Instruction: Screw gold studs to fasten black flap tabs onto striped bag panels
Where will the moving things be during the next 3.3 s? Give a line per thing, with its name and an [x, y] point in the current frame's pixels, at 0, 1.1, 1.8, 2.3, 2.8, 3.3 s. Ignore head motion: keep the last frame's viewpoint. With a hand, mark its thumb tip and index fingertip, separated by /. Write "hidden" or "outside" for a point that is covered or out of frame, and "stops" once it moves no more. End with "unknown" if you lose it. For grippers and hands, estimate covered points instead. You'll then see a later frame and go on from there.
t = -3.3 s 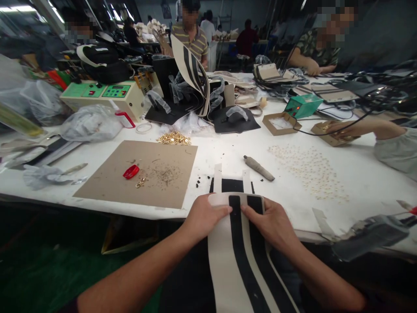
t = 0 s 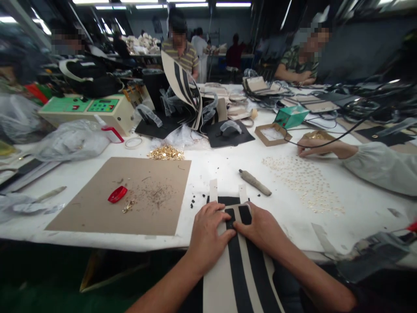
right hand: [238, 222]/[238, 213] [292, 210]/[289, 210] [246, 220]/[244, 224] [232, 224]/[234, 231] [232, 222]/[234, 229] [233, 223]/[236, 227]

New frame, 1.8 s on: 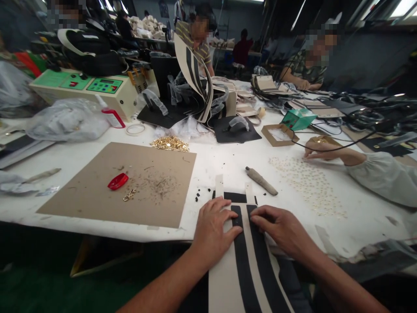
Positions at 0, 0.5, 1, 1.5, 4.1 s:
gray electric screwdriver: [377, 261] [377, 261] [377, 261] [377, 261] [294, 195]
right hand: [255, 217]/[252, 221] [239, 220]/[241, 227] [240, 218]/[242, 225] [241, 219]/[243, 224] [245, 201]/[254, 208]

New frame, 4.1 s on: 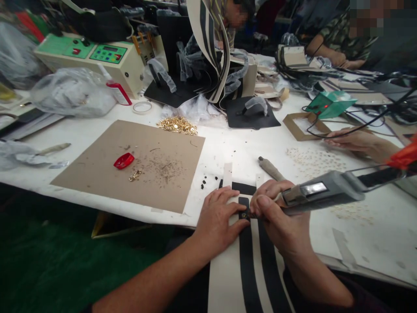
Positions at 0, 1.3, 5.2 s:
gray electric screwdriver: [313, 193] [292, 202] [391, 270]
right hand: [259, 196]/[268, 205] [247, 205]/[256, 211] [254, 199]/[249, 195]

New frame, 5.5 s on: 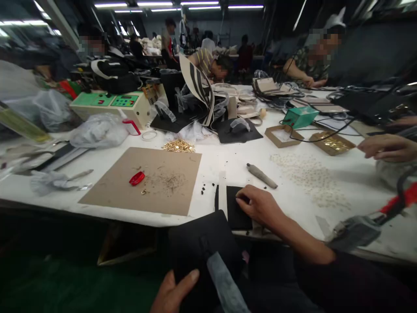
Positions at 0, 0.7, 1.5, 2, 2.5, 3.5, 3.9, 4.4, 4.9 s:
beige and black striped bag panel: hidden [210, 265] [211, 257] [210, 251] [212, 251] [211, 250] [210, 251] [207, 258] [227, 276]
right hand: [241, 200]/[238, 200] [239, 215]/[235, 214] [239, 212]/[236, 214] [241, 211]/[241, 216] [244, 211]/[242, 215] [241, 211]/[239, 213] [241, 212]/[242, 215] [248, 206]/[244, 201] outside/[220, 262]

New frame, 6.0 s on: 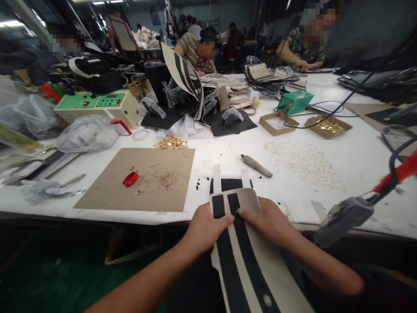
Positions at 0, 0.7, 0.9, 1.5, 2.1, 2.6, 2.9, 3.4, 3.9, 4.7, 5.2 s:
beige and black striped bag panel: [249, 259] [243, 244] [243, 242] [241, 239] [238, 230] [238, 230] [238, 230] [241, 213] [241, 217] [238, 234] [239, 239]
small round metal backing plate: [267, 301] [255, 281] [254, 281] [252, 279] hidden hidden hidden hidden hidden hidden [249, 276]
left hand: [233, 217]/[234, 210] [227, 203]/[231, 195] [227, 202]/[229, 192] [226, 202]/[223, 183] [224, 200]/[223, 184] [225, 203]/[222, 184] [227, 199]/[227, 180] [229, 201]/[229, 195] [230, 201]/[230, 195] [231, 208]/[232, 199] [232, 208]/[232, 199]
right hand: [239, 209]/[239, 212] [239, 200]/[237, 200] [238, 200]/[236, 199] [238, 200]/[237, 197] [237, 197]/[236, 196] unknown

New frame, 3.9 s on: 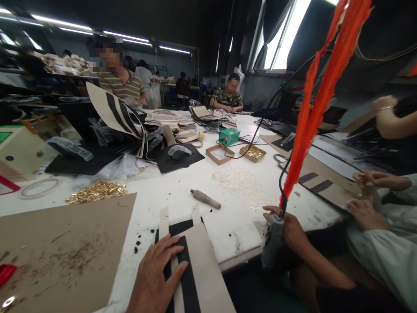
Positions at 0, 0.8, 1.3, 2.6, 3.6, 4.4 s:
beige and black striped bag panel: [197, 278] [193, 312] outside outside outside outside
gray electric screwdriver: [273, 241] [273, 241] [273, 241] [273, 241] [239, 228] [192, 222]
small round metal backing plate: hidden hidden [231, 257] [181, 263] stops
left hand: [183, 260]/[182, 250] [183, 272]/[184, 257] [184, 271]/[184, 258] [185, 270]/[183, 258] [184, 271]/[184, 259] [186, 270]/[185, 252]

